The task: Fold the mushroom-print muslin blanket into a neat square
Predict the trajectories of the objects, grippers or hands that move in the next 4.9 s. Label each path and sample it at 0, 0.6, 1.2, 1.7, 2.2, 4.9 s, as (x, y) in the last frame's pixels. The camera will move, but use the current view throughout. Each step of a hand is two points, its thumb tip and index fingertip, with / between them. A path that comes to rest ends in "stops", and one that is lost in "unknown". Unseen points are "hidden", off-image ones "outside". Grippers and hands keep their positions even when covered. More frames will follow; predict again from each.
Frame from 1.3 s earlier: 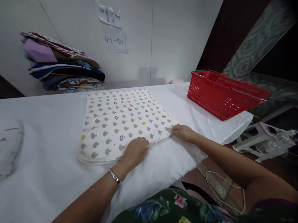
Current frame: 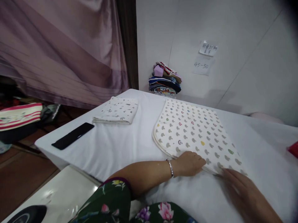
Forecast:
left hand: (202, 168)/(199, 167) (174, 154)/(177, 155) (152, 141)/(158, 143) (151, 137)/(158, 138) (152, 136)/(158, 136) (172, 105)/(172, 106)
right hand: (229, 185)/(222, 171) (206, 170)/(199, 164) unknown

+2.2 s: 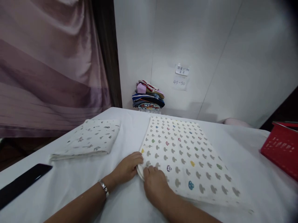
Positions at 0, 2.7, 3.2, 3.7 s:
mushroom-print muslin blanket: (182, 155) (184, 151) (202, 158) (204, 162)
left hand: (137, 167)/(144, 166) (158, 123)/(158, 124) (203, 122)/(201, 124) (207, 130)/(204, 131)
right hand: (149, 181)/(145, 174) (166, 161)/(166, 160) (230, 174)/(223, 171) (240, 181)/(233, 180)

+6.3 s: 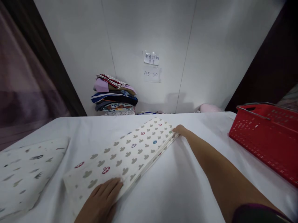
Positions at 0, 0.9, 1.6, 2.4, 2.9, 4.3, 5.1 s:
mushroom-print muslin blanket: (128, 154) (151, 168) (149, 167) (148, 166) (147, 167) stops
left hand: (111, 201)/(125, 185) (121, 201)/(125, 186) (161, 195)/(163, 186) (160, 196)/(162, 186) (155, 195)/(163, 187) (157, 196)/(160, 189) (148, 190)/(159, 184)
right hand: (173, 130)/(175, 131) (234, 194)/(228, 185) (236, 202)/(221, 190) (230, 202)/(216, 189) (232, 206)/(217, 189) (231, 198)/(222, 186) (235, 207)/(224, 192)

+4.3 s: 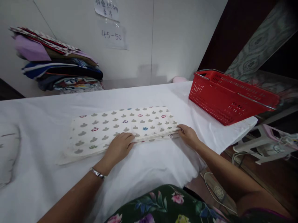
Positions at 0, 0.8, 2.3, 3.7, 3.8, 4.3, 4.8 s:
mushroom-print muslin blanket: (122, 128) (121, 128) (122, 128) (142, 133) (140, 135) (138, 136) (136, 136)
left hand: (133, 142)/(135, 139) (126, 141)/(134, 137) (120, 145)/(127, 139) (82, 164)/(91, 156) (82, 163)/(90, 154) (81, 163)/(81, 170) (84, 163)/(90, 160)
right hand: (180, 131)/(176, 127) (181, 134)/(177, 129) (173, 130)/(177, 133) (182, 131)/(184, 128) (171, 138)/(171, 133) (90, 162)/(86, 161) (92, 161)/(87, 163)

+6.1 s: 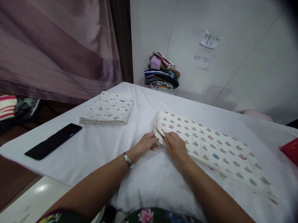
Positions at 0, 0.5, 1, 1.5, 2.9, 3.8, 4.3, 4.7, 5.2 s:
mushroom-print muslin blanket: (208, 146) (208, 147) (209, 148) (209, 148) (198, 141) (203, 143) stops
left hand: (160, 140)/(161, 139) (160, 141)/(162, 139) (161, 139)/(163, 138) (154, 135)/(150, 134) (158, 135)/(152, 126) (175, 150)/(176, 146) (176, 148)/(179, 146) (175, 144)/(180, 143) (176, 146)/(179, 144)
right hand: (166, 139)/(162, 135) (163, 142)/(160, 138) (162, 144)/(159, 138) (164, 140)/(162, 136) (162, 143)/(159, 137) (215, 169)/(208, 162) (210, 163)/(204, 159) (211, 159)/(206, 156) (208, 164)/(203, 158)

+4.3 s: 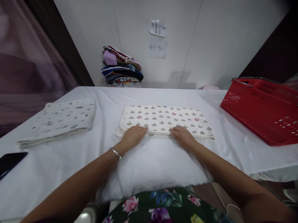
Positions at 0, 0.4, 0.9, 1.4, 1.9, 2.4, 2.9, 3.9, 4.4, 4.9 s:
left hand: (145, 133)/(148, 130) (143, 130)/(148, 128) (145, 131)/(148, 129) (145, 129)/(144, 130) (143, 132)/(148, 132) (148, 132)/(148, 133) (146, 133)/(147, 136) (147, 135)/(149, 136) (137, 134)/(146, 131) (139, 124)/(144, 123)
right hand: (173, 133)/(169, 132) (173, 130)/(170, 130) (172, 135)/(169, 132) (175, 134)/(170, 132) (175, 135)/(172, 136) (173, 133)/(172, 136) (175, 135)/(171, 137) (176, 137)/(169, 132) (180, 136)/(173, 131) (180, 130)/(174, 127)

